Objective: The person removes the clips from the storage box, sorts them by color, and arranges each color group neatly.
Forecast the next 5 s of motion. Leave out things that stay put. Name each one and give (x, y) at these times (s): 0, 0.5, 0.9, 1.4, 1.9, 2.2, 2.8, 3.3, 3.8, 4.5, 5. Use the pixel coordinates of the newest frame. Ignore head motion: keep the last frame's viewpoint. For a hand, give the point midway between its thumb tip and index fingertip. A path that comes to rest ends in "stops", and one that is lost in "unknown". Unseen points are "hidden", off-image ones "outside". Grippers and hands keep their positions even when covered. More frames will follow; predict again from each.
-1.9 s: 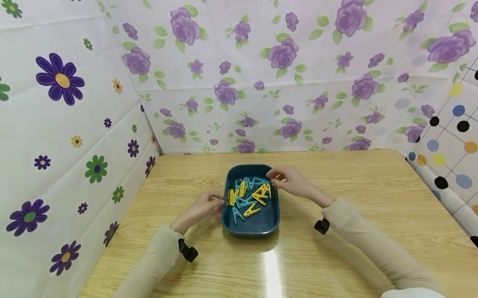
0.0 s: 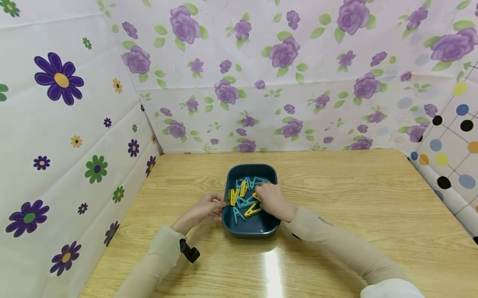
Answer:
yellow clothespin: (256, 196) (254, 194) (254, 187) (263, 177) (272, 173) (279, 172) (289, 173) (297, 174) (300, 176) (301, 178) hidden
right hand: (257, 197) (256, 196) (253, 188) (259, 179) (267, 175) (274, 174) (284, 176) (292, 178) (297, 182) (297, 181) (295, 175)

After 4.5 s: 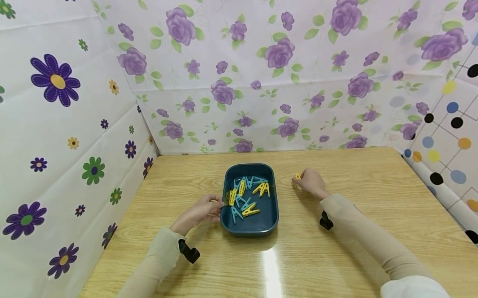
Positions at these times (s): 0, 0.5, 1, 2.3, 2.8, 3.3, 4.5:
yellow clothespin: (242, 188) (242, 188) (242, 188) (242, 188) (242, 188) (242, 188) (249, 199)
right hand: (294, 180) (292, 174) (285, 170) (254, 171) (244, 179) (236, 178) (248, 191)

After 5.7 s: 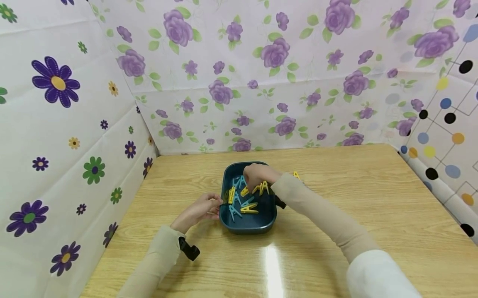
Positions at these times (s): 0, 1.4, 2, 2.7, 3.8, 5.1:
yellow clothespin: (246, 190) (264, 171) (278, 168) (296, 170) (307, 174) (305, 175)
right hand: (246, 188) (264, 173) (276, 171) (293, 172) (305, 179) (305, 177)

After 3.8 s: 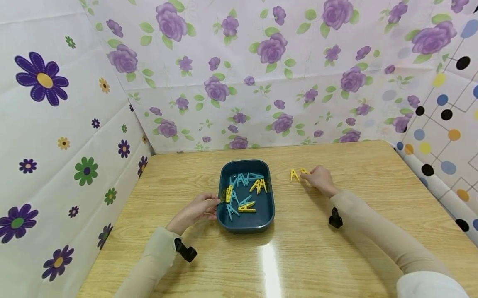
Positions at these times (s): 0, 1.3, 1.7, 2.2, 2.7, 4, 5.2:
right hand: (303, 177) (302, 175) (302, 175) (302, 166) (292, 164) (264, 166) (231, 171)

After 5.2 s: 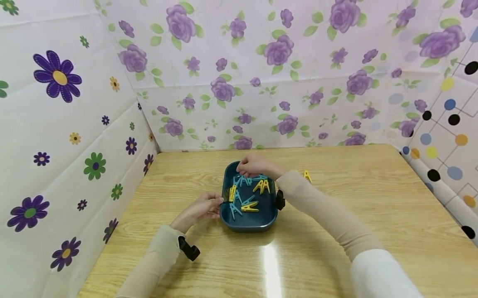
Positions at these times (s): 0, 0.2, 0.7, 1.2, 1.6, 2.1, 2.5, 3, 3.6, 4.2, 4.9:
yellow clothespin: (232, 194) (232, 194) (232, 194) (233, 197) (233, 199) (235, 198) (238, 193) (242, 183) (247, 177) (257, 175) (273, 172)
right hand: (235, 170) (231, 174) (227, 179) (230, 187) (233, 193) (237, 194) (241, 190) (244, 183) (249, 177) (258, 177) (273, 174)

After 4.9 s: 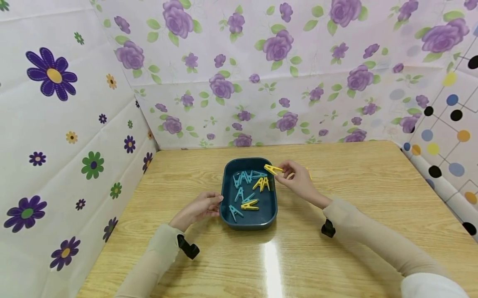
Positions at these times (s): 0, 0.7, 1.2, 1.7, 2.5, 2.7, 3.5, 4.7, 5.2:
yellow clothespin: (273, 170) (291, 168) (306, 168) (319, 171) (315, 173) (316, 173) (315, 173) hidden (315, 172)
right hand: (273, 172) (290, 170) (306, 171) (316, 176) (315, 176) (316, 177) (316, 171) (285, 167) (273, 174)

